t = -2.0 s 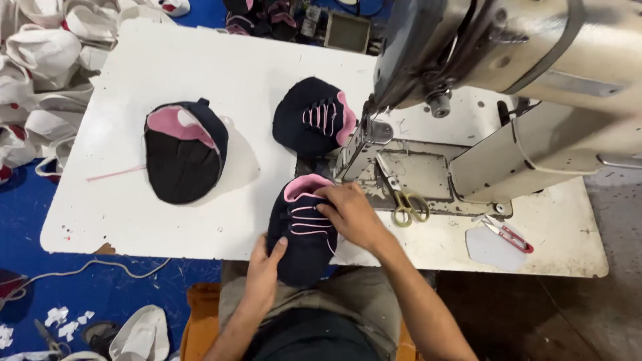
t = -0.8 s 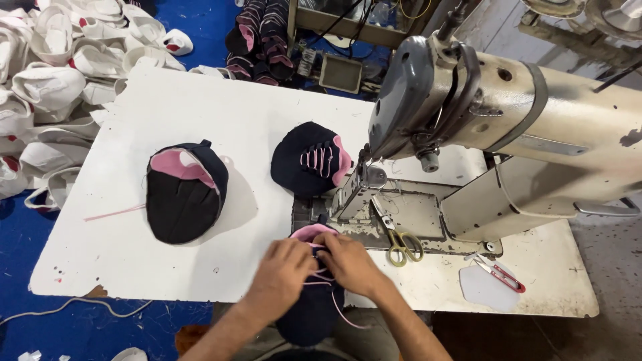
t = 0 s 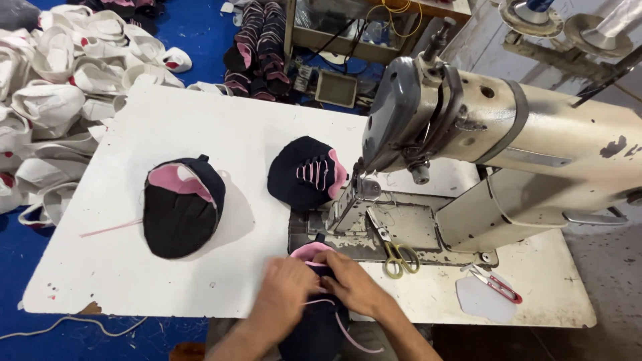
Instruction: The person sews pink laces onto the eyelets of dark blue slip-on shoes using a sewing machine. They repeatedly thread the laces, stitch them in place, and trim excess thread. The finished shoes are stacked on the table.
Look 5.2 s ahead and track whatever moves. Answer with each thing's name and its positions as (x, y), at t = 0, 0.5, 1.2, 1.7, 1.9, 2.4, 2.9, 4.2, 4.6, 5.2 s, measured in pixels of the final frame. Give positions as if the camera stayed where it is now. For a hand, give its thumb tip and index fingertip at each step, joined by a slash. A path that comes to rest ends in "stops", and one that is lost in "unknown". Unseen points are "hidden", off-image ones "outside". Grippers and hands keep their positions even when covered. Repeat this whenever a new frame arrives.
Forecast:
navy shoe upper with pink laces: (316, 309) (323, 317) (310, 283) (309, 282) (314, 266) (317, 263) (315, 261) (299, 251) (295, 250) (290, 253)
left hand: (312, 292)/(311, 287) (310, 298)/(321, 283) (264, 244)/(270, 229) (234, 210)/(245, 210) (271, 252)/(276, 255) (276, 279)/(283, 266) (291, 258)/(285, 258) (308, 278)/(305, 273) (314, 275)/(309, 272) (319, 285)/(323, 275)
right hand: (324, 280)/(319, 262) (324, 288)/(325, 269) (327, 258)/(335, 237) (322, 292)/(325, 250) (328, 276)/(339, 239) (329, 271)/(342, 237) (325, 273)/(339, 237) (312, 259)/(326, 230) (307, 260)/(325, 230) (319, 244)/(322, 237)

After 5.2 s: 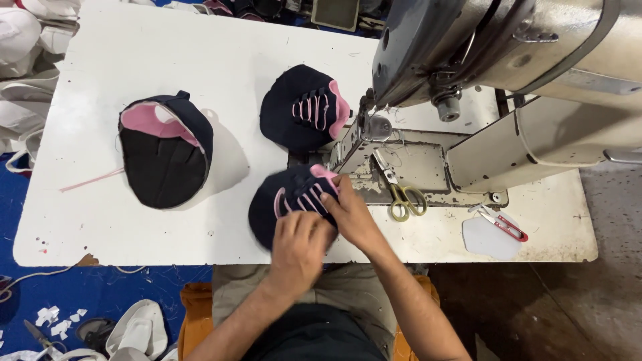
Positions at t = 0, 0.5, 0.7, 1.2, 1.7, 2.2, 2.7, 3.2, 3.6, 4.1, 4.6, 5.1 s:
navy shoe upper with pink laces: (293, 206) (304, 228) (305, 226) (307, 226) (304, 236) (296, 211) (288, 210) (286, 213) (285, 206) (282, 205) (282, 209) (283, 213)
left hand: (326, 240)/(331, 229) (283, 177)/(288, 167) (282, 210)/(279, 203) (297, 204)/(291, 194) (278, 194)/(278, 195) (317, 236)/(314, 230) (323, 233)/(320, 229) (330, 234)/(326, 221) (320, 242)/(328, 224) (324, 232)/(321, 225) (321, 240)/(329, 221) (325, 240)/(328, 229)
right hand: (324, 194)/(327, 187) (314, 235)/(323, 199) (316, 234)/(324, 200) (314, 240)/(322, 204) (318, 241)/(324, 213) (322, 204)/(322, 197) (316, 200)/(318, 195) (319, 201)/(313, 193) (321, 207)/(314, 195) (319, 205)/(315, 193) (322, 207)/(314, 192) (324, 211)/(315, 197)

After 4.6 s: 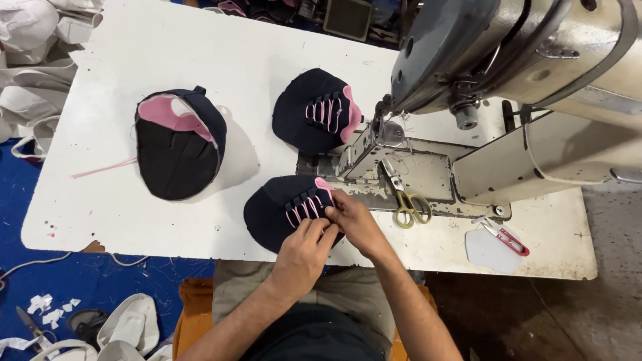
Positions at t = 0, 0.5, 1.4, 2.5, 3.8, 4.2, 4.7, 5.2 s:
navy shoe upper with pink laces: (289, 211) (289, 215) (324, 268) (321, 269) (322, 271) stops
left hand: (327, 243)/(335, 224) (330, 244)/(334, 232) (323, 240)/(319, 237) (322, 251)/(315, 234) (324, 251)/(324, 234) (325, 251)/(319, 237) (320, 258)/(327, 231) (325, 258)/(322, 242)
right hand: (327, 211)/(320, 195) (329, 214)/(321, 200) (335, 236)/(324, 220) (333, 249)/(329, 241) (334, 253)/(331, 242) (335, 256)/(337, 255) stops

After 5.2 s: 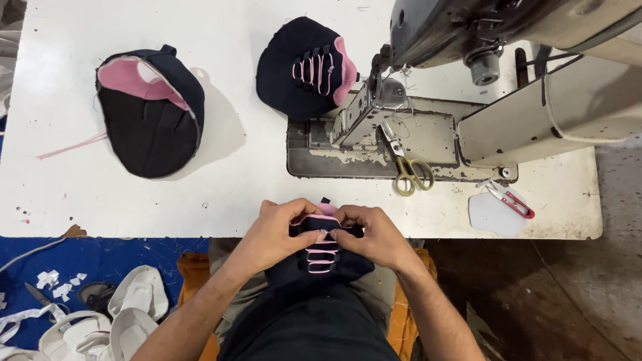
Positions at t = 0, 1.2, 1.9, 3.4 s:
navy shoe upper with pink laces: (319, 256) (365, 158) (367, 153) (371, 148)
left hand: (322, 239)/(318, 222) (373, 110)/(364, 102) (363, 106)/(363, 99) (366, 98)/(362, 84)
right hand: (334, 237)/(334, 231) (393, 112)/(410, 85) (389, 102)/(385, 94) (553, 148)/(588, 133)

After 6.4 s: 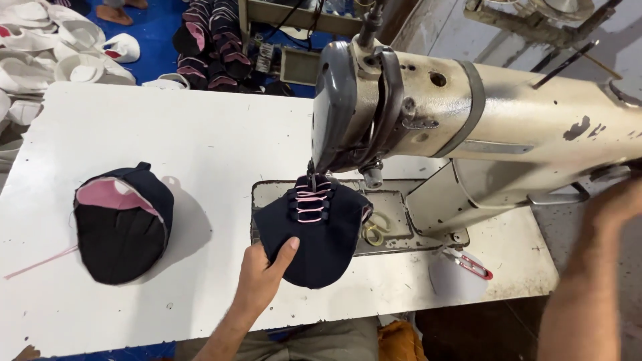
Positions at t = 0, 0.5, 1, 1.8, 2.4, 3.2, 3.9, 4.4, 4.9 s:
navy shoe upper with pink laces: (313, 231) (278, 254) (261, 178) stops
navy shoe upper with pink laces: (123, 225) (123, 225) (123, 225) (293, 300) (295, 307) (290, 315) (298, 309) (277, 278) (287, 283)
left hand: (294, 240)/(280, 268) (254, 263)/(235, 272) (214, 175)/(167, 146) (261, 293)/(268, 279) (284, 287)/(288, 282) (260, 267)/(259, 268) (296, 324)/(307, 312) (329, 340)/(331, 337) (224, 205)/(236, 209)

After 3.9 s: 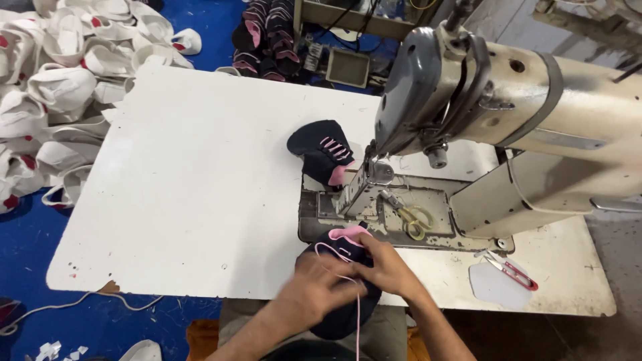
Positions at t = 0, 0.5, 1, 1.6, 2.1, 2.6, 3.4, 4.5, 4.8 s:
navy shoe upper with pink laces: (341, 281) (324, 248) (334, 254) (336, 252) (339, 255) (324, 233) (329, 251) stops
left hand: (343, 289)/(354, 279) (374, 306)/(376, 305) (285, 173)/(295, 179) (308, 252)/(307, 247) (326, 243)/(325, 229) (361, 279)/(360, 270) (251, 233)/(264, 224) (303, 255)/(304, 248) (304, 245)/(304, 239)
right hand: (352, 267)/(346, 242) (348, 244)/(355, 219) (348, 267)/(358, 232) (346, 266)/(363, 236) (341, 270)/(358, 240) (337, 254)/(355, 221) (340, 263)/(356, 232) (338, 267)/(353, 235) (336, 267)/(353, 236)

